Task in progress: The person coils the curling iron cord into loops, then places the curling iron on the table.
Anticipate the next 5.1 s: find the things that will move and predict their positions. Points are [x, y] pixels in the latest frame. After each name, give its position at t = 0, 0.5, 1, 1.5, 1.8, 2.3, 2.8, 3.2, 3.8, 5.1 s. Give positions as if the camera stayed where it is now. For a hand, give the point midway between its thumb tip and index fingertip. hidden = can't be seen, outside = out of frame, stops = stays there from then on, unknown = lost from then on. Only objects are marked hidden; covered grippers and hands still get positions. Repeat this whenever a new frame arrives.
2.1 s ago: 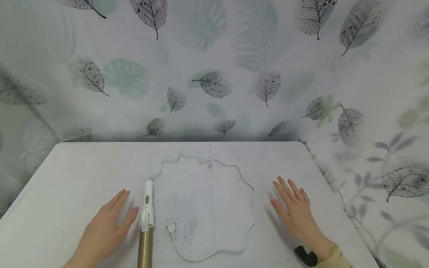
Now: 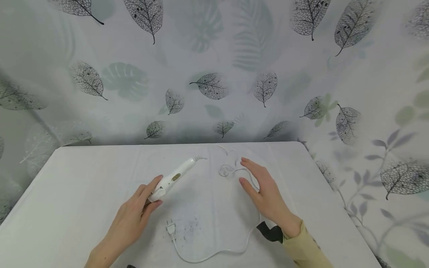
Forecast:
white and gold curling iron with cord: [159, 194] [167, 197] [178, 210] [182, 211] [180, 209] [176, 208] [173, 205] [169, 201] [168, 202] [175, 215]
left hand: [162, 191] [167, 200] [176, 212] [180, 215] [180, 214] [179, 213] [172, 216] [168, 213] [167, 216] [170, 227]
right hand: [243, 172] [240, 175] [234, 182] [228, 190] [225, 194] [217, 199] [215, 199] [217, 193] [223, 198] [220, 188]

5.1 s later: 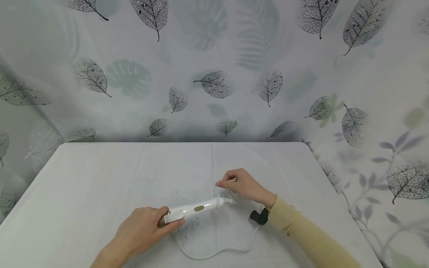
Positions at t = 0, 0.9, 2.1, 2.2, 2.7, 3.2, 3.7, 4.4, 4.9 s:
white and gold curling iron with cord: [177, 214] [177, 214] [164, 202] [164, 202] [164, 202] [162, 202] [170, 208] [180, 226] [180, 226]
left hand: [172, 226] [173, 226] [163, 215] [162, 214] [162, 215] [162, 214] [166, 220] [176, 236] [177, 236]
right hand: [223, 188] [214, 192] [216, 205] [218, 205] [217, 200] [218, 202] [217, 202] [215, 194] [213, 192]

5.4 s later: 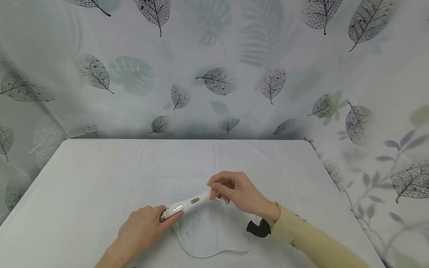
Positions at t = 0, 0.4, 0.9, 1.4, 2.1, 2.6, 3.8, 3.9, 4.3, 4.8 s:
white and gold curling iron with cord: [174, 209] [165, 199] [161, 194] [162, 195] [163, 194] [166, 193] [174, 213] [173, 213] [170, 206] [168, 201]
left hand: [174, 220] [165, 212] [161, 207] [162, 207] [163, 205] [165, 206] [170, 224] [169, 223] [165, 219] [164, 212]
right hand: [212, 188] [215, 192] [212, 201] [213, 211] [216, 213] [218, 208] [217, 188] [218, 189] [224, 190] [214, 209]

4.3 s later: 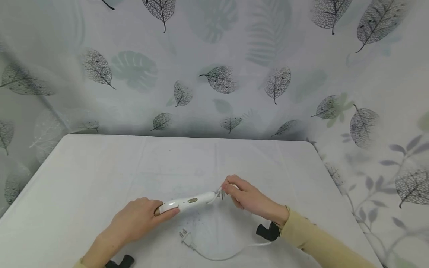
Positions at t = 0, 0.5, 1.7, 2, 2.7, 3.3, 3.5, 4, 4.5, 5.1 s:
white and gold curling iron with cord: [171, 205] [170, 200] [166, 202] [169, 204] [176, 210] [175, 209] [175, 205] [174, 198] [170, 192] [172, 196]
left hand: [166, 218] [166, 211] [161, 213] [164, 216] [173, 221] [175, 219] [174, 215] [170, 209] [166, 203] [169, 206]
right hand: [226, 190] [216, 209] [218, 209] [221, 201] [217, 190] [217, 195] [220, 199] [221, 209] [222, 213] [222, 209]

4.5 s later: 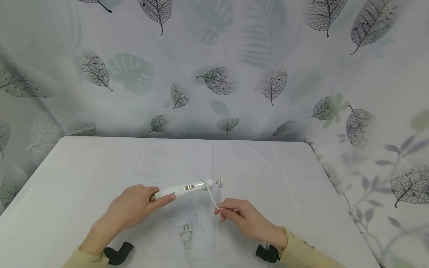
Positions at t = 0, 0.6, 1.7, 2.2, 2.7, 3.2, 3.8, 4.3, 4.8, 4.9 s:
white and gold curling iron with cord: [167, 193] [169, 197] [176, 205] [175, 200] [173, 194] [169, 191] [169, 190] [172, 194] [173, 199] [174, 202]
left hand: [163, 204] [166, 208] [173, 216] [174, 211] [169, 205] [165, 201] [165, 201] [167, 205] [171, 210] [171, 212]
right hand: [219, 214] [220, 210] [212, 189] [215, 194] [215, 203] [221, 211] [221, 216] [216, 205] [212, 196] [209, 193]

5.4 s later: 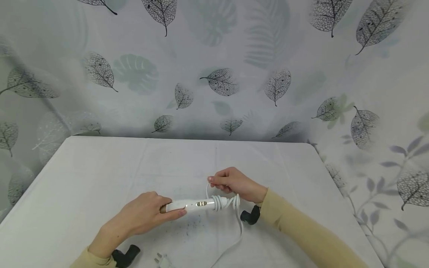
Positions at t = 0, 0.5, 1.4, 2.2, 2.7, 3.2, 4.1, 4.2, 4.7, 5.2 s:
white and gold curling iron with cord: [178, 206] [180, 205] [180, 200] [176, 194] [174, 192] [176, 196] [179, 203] [179, 203] [180, 202] [179, 199]
left hand: [176, 216] [176, 216] [179, 211] [172, 205] [170, 203] [171, 206] [176, 213] [177, 213] [178, 212] [178, 209]
right hand: [213, 186] [219, 184] [226, 201] [231, 225] [223, 222] [216, 214] [218, 182] [218, 181] [225, 185] [226, 196]

